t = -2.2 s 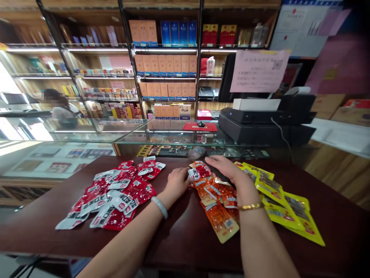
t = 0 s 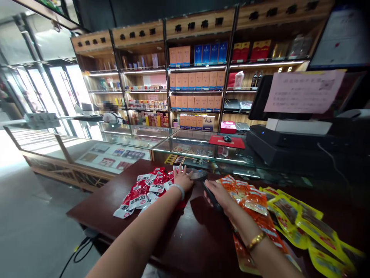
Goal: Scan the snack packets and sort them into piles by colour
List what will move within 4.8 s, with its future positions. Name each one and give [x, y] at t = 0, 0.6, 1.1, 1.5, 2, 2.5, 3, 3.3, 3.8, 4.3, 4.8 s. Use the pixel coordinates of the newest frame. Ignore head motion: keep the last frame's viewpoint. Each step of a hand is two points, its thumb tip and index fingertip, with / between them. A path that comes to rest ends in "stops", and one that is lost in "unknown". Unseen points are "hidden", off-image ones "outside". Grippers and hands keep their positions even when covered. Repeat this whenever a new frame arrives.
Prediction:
dark grey barcode scanner: [203, 182] [189, 181] [222, 194] [258, 209] [251, 201] [240, 185] [218, 173] [219, 175] [220, 175] [216, 179] [218, 178]
small orange snack packet: hidden hidden hidden [229, 192] [229, 190] [210, 189] [198, 170] [198, 170] [195, 173] stops
small orange snack packet: hidden hidden hidden hidden [232, 207] [214, 201] [203, 196] [203, 196] [207, 196] [197, 180] [195, 180]
left hand: [194, 181]/[193, 172] [183, 185]/[185, 177] [195, 192]/[194, 183] [234, 207]/[221, 195] [235, 209]/[223, 193] [208, 182]/[208, 183] [191, 167]/[191, 170] [190, 168]/[190, 170] [203, 199]/[199, 187] [197, 186]/[191, 179] [191, 179]/[186, 172]
right hand: [204, 179]/[205, 189] [189, 179]/[189, 188] unknown

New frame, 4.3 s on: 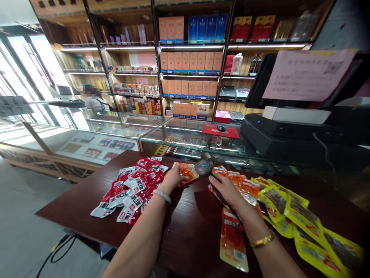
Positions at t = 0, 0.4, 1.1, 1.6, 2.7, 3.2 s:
dark grey barcode scanner: [207, 172] [210, 171] [229, 167] [225, 167] [207, 176] [223, 169]
small orange snack packet: hidden hidden [220, 175] [205, 168] [185, 169] [185, 168]
left hand: [187, 179]/[182, 172] [182, 172]/[176, 164] [224, 177]/[212, 173] [203, 165]/[198, 167] [180, 166]/[176, 167] [208, 181]/[202, 175]
right hand: [209, 176]/[209, 183] [213, 175]/[216, 183] [231, 166]/[232, 177] [227, 168]/[227, 178] [210, 180]/[212, 186] [225, 171]/[226, 180]

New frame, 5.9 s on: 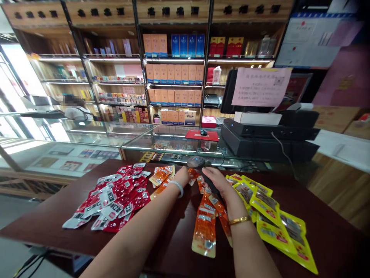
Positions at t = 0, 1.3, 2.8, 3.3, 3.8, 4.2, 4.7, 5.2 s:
dark grey barcode scanner: [201, 167] [229, 237] [217, 244] [221, 251] [210, 251] [200, 251] [219, 252] [260, 264]
small orange snack packet: [193, 174] [166, 191] [166, 191] [166, 191] [166, 191] [166, 191] hidden hidden
long orange snack packet: [205, 236] [207, 237] [149, 206] [149, 206] [149, 206] [149, 206] hidden hidden
orange snack packet: [207, 212] [207, 212] hidden [189, 224] [180, 237] [177, 232] [153, 205] [158, 204]
left hand: [193, 176]/[189, 172] [208, 231]/[196, 213] [198, 222]/[205, 204] [189, 245]/[190, 228] [178, 237]/[169, 231] [174, 235]/[167, 227] [185, 212]/[181, 196] [235, 242]/[241, 217]
right hand: [202, 168]/[203, 177] [231, 248]/[230, 252] [218, 262]/[212, 250] [224, 268]/[218, 254] unknown

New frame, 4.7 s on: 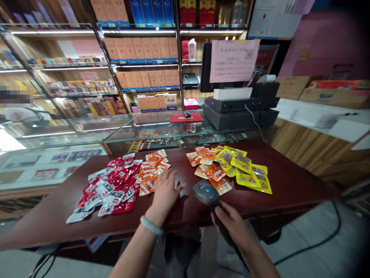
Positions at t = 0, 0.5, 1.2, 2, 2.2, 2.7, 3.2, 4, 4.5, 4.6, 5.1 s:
dark grey barcode scanner: [210, 199] [238, 198] [212, 203] [200, 200] [206, 200] [235, 198] [224, 200] [202, 208] [200, 204] [201, 205] [219, 198]
orange snack packet: [214, 173] [212, 175] [177, 191] [155, 178] [150, 185] [150, 185] [150, 185] [150, 185] hidden hidden hidden
long orange snack packet: [221, 185] [221, 185] [221, 185] [221, 185] [221, 185] [219, 192] [191, 192] [183, 197] [156, 168] [157, 168] [151, 170]
left hand: [181, 183]/[175, 172] [221, 192]/[224, 175] [180, 198]/[169, 188] [161, 184]/[150, 177] [173, 181]/[166, 168] [225, 201]/[221, 185] [193, 199]/[191, 180] [180, 199]/[179, 191] [163, 166]/[151, 162] [167, 165]/[157, 158] [204, 158]/[202, 167]
right hand: [214, 206]/[211, 212] [242, 206]/[237, 211] [216, 210]/[213, 213] [203, 206]/[200, 209] [210, 207]/[207, 212] [238, 204]/[235, 211] [228, 207]/[227, 213] [206, 212]/[203, 218] [205, 210]/[202, 214] [206, 210]/[203, 212] [223, 204]/[220, 210]

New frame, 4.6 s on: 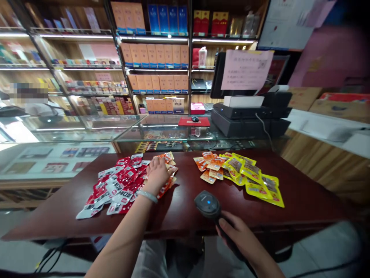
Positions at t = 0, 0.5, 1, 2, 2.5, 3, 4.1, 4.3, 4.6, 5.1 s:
dark grey barcode scanner: [212, 211] [230, 206] [231, 206] [199, 183] [197, 191] [222, 197] [191, 192] [199, 191] [213, 192] [214, 184]
small orange snack packet: [201, 164] [201, 164] [203, 158] [177, 162] [161, 165] [150, 167] hidden hidden hidden hidden
small orange snack packet: [208, 177] [208, 177] [208, 177] [208, 177] [208, 177] [208, 175] [164, 162] [165, 161] [166, 166] [166, 166]
left hand: [177, 167]/[166, 159] [213, 163]/[211, 172] [209, 161]/[208, 163] unknown
right hand: [218, 217]/[213, 219] [235, 213]/[231, 218] [237, 215]/[230, 215] [204, 185]/[203, 196] [201, 196]/[199, 201] [226, 202]/[223, 208] [194, 196]/[192, 200] [203, 195]/[200, 200] [217, 197]/[211, 198] [217, 187]/[214, 193]

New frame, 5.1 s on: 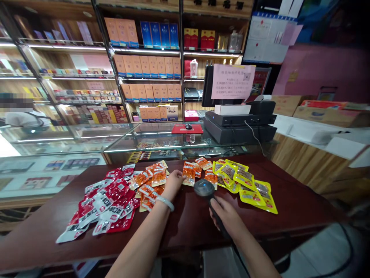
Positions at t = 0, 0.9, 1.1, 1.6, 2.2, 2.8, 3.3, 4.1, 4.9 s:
dark grey barcode scanner: [208, 195] [198, 190] [210, 191] [205, 185] [188, 184] [209, 184] [213, 188] [217, 210] [207, 211]
small orange snack packet: [189, 175] [154, 178] [154, 178] [154, 178] hidden hidden hidden hidden hidden
small orange snack packet: [196, 169] [196, 169] [196, 170] [191, 175] [157, 177] [147, 179] [147, 179] [147, 179] hidden
small orange snack packet: [204, 163] [204, 163] [204, 163] [204, 163] [204, 163] [202, 164] [196, 172] [193, 190] [155, 178]
left hand: [184, 177]/[182, 177] [180, 170]/[177, 169] [196, 168]/[187, 168] [191, 181]/[184, 176] [161, 180]/[153, 178] [199, 170]/[198, 161] [202, 188]/[202, 176] [194, 193]/[190, 178] [157, 174]/[147, 165]
right hand: [210, 198]/[207, 204] [200, 193]/[199, 199] [211, 194]/[210, 201] [207, 187]/[208, 196] [189, 186]/[193, 195] [211, 187]/[209, 193] [215, 191]/[213, 196] [220, 217]/[222, 226] [211, 217]/[207, 215]

